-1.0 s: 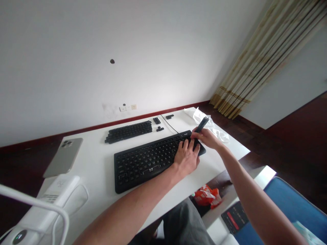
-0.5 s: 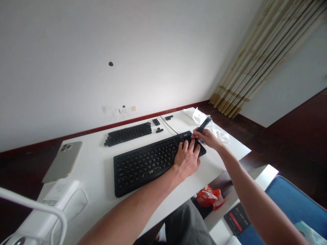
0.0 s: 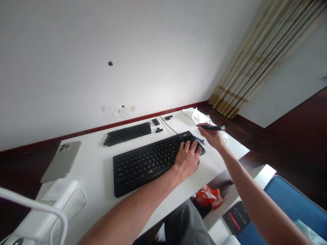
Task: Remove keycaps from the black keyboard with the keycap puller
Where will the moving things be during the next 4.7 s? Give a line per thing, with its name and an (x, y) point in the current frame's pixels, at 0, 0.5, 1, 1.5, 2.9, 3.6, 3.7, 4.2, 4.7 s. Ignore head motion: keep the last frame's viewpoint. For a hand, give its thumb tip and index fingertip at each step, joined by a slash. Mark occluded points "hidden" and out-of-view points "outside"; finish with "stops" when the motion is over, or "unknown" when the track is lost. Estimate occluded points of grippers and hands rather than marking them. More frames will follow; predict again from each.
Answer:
black pen-shaped keycap puller: (211, 128) (200, 143) (184, 115) (179, 117) (178, 118) (177, 118) (177, 118) (184, 111) (217, 133)
left hand: (200, 157)/(201, 147) (214, 178)/(211, 178) (214, 175)/(210, 174) (209, 167)/(210, 166) (209, 167)/(208, 166) (209, 167)/(208, 167) (209, 167)/(208, 167) (208, 167)/(207, 167) (207, 167)/(205, 168)
right hand: (198, 128)/(197, 127) (191, 140)/(192, 137) (179, 115)/(178, 112) (174, 118)/(175, 116) (173, 119)/(173, 116) (173, 119)/(173, 116) (173, 119)/(173, 116) (179, 110)/(179, 107) (205, 128)/(201, 128)

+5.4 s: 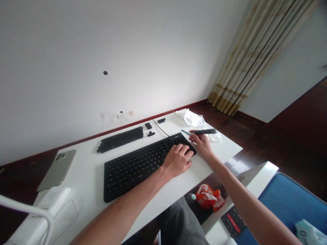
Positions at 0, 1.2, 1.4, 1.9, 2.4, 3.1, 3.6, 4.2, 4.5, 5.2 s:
black pen-shaped keycap puller: (203, 132) (199, 128) (198, 127) (193, 127) (197, 129) (181, 131) (193, 128) (196, 126) (198, 127) (200, 122)
left hand: (191, 161)/(192, 155) (193, 156)/(192, 147) (193, 156)/(192, 147) (196, 158)/(198, 151) (195, 156)/(194, 146) (194, 155)/(193, 147) (194, 155)/(194, 146) (194, 155)/(194, 146) (194, 156)/(194, 147) (198, 158)/(199, 152)
right hand: (192, 133)/(190, 133) (189, 133)/(188, 132) (189, 133)/(188, 132) (186, 135)/(184, 136) (190, 135)/(187, 137) (182, 138)/(181, 138) (186, 136)/(186, 138) (190, 134)/(189, 135) (192, 135)/(190, 135) (188, 126)/(188, 125)

